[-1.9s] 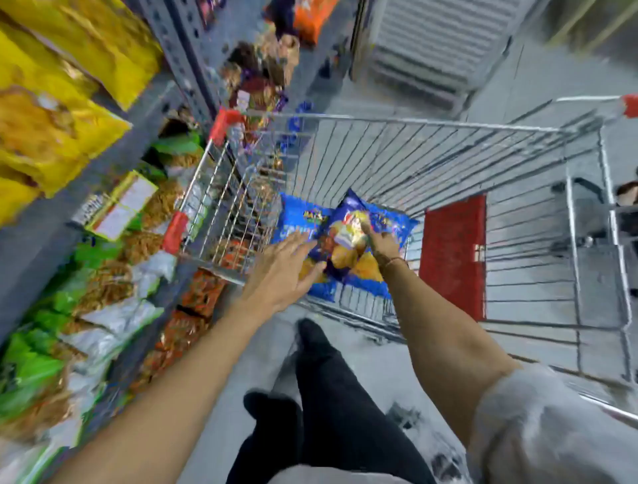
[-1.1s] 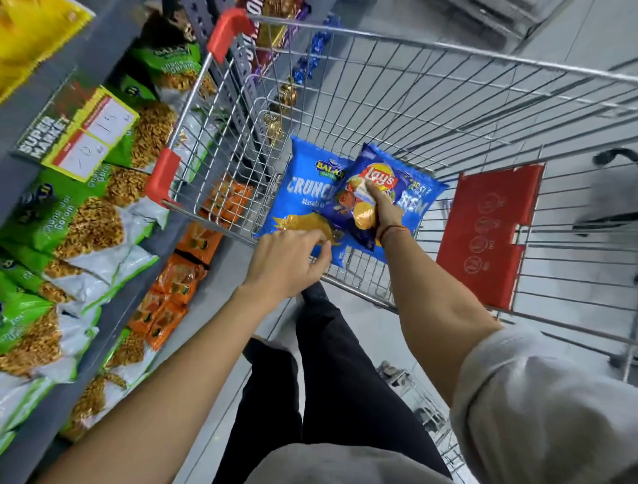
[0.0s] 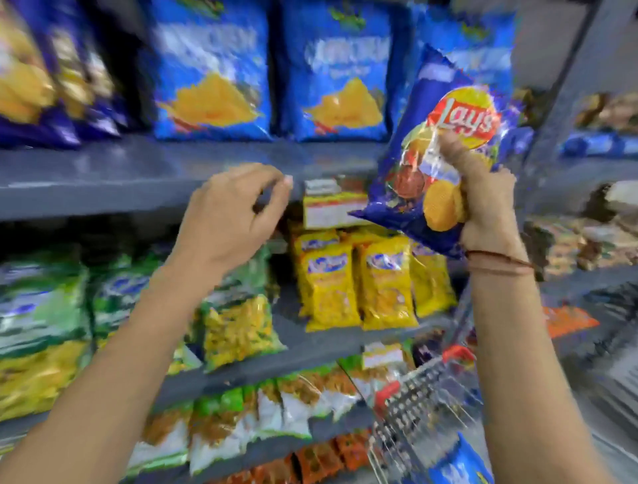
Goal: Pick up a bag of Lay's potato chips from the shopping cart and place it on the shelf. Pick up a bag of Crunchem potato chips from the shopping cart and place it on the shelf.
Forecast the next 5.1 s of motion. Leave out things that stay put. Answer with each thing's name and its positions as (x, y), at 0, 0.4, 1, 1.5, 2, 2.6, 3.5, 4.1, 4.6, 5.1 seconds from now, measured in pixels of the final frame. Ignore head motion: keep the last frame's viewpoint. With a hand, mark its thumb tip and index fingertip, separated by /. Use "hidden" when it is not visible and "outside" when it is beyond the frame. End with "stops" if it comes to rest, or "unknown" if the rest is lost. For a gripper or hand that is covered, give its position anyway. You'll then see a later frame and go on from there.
dark blue Lay's chips bag: (446, 155) (152, 10) outside (3, 69) (47, 84) stops
blue Balaji Crunchem chips bag: (459, 469) (459, 469) (459, 469) (459, 469) (459, 469) (459, 469) outside (531, 425) (571, 240) (450, 65)
left hand: (286, 178)/(283, 186) outside outside outside (267, 239)/(266, 223) (477, 428)/(468, 416) (463, 464)/(431, 455) (520, 384)/(497, 400) (560, 224)/(535, 218) (449, 31)/(392, 29)
right hand: (447, 141)/(442, 160) outside outside/(38, 37) outside/(77, 59) (349, 168)/(363, 160) (516, 454)/(529, 470) outside (563, 421)/(580, 428) (631, 219)/outside outside/(525, 12)

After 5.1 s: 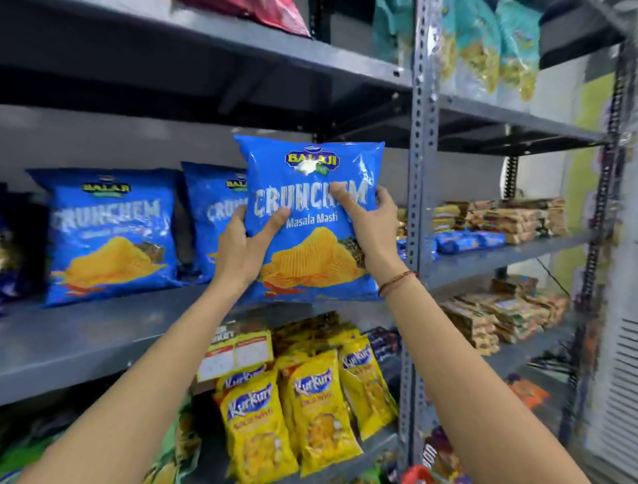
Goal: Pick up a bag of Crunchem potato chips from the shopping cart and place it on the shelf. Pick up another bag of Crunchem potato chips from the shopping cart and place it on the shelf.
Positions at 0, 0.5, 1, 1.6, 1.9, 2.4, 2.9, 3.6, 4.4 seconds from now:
blue Balaji Crunchem chips bag: (310, 220) (255, 226) (254, 229) (239, 235) stops
blue Balaji Crunchem chips bag: outside outside outside outside outside outside outside outside (331, 257)
left hand: (286, 210)/(259, 201) (237, 216)/(226, 216) (236, 225)/(201, 215) (434, 444)/(420, 417) outside outside outside outside (314, 294)/(296, 267)
right hand: (332, 186)/(349, 185) (273, 200)/(289, 199) (280, 201)/(306, 201) (492, 460)/(501, 461) outside outside outside outside (347, 262)/(365, 257)

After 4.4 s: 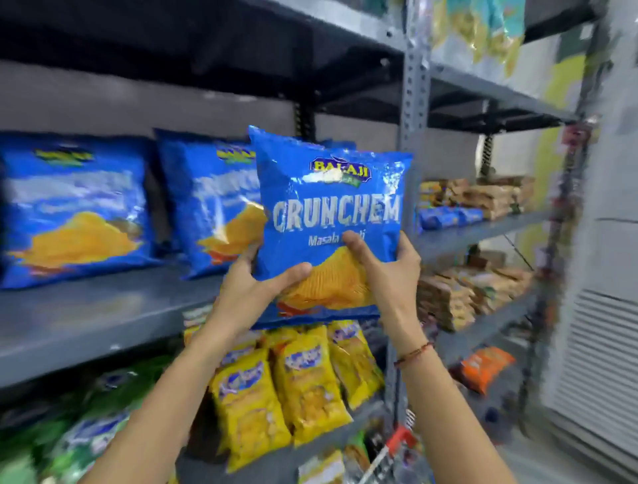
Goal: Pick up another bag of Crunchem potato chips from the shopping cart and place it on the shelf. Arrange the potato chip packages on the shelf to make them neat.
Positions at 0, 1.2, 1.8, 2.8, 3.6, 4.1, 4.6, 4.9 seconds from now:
blue Balaji Crunchem chips bag: (329, 230) (81, 222) (63, 222) (63, 222) (63, 222) (77, 222) (75, 221) (70, 222)
left hand: (313, 268)/(291, 241) (55, 242)/(44, 244) outside outside outside (64, 346)/(26, 326) (47, 324)/(17, 318) (17, 255)/outside
right hand: (346, 234)/(361, 230) (85, 200)/(156, 208) outside outside outside/(6, 192) (93, 223)/(149, 207) (98, 224)/(113, 223) (100, 221)/(118, 216)

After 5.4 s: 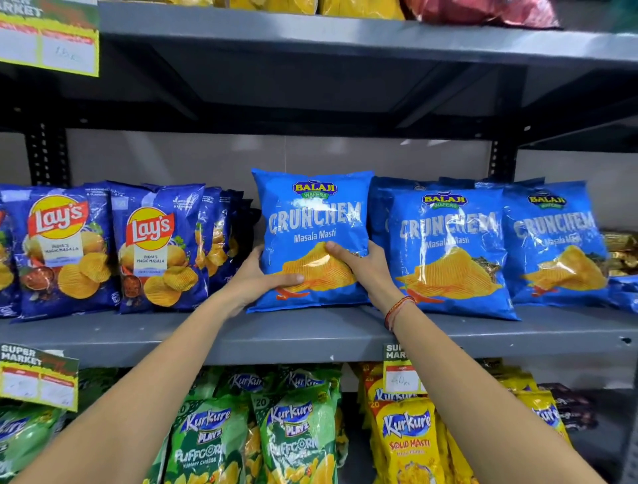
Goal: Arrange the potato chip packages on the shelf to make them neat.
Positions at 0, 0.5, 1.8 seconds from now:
left hand: (303, 277)/(276, 248) (303, 270)/(266, 239) (440, 274)/(397, 249)
right hand: (327, 244)/(338, 238) (331, 245)/(364, 239) (452, 260)/(458, 244)

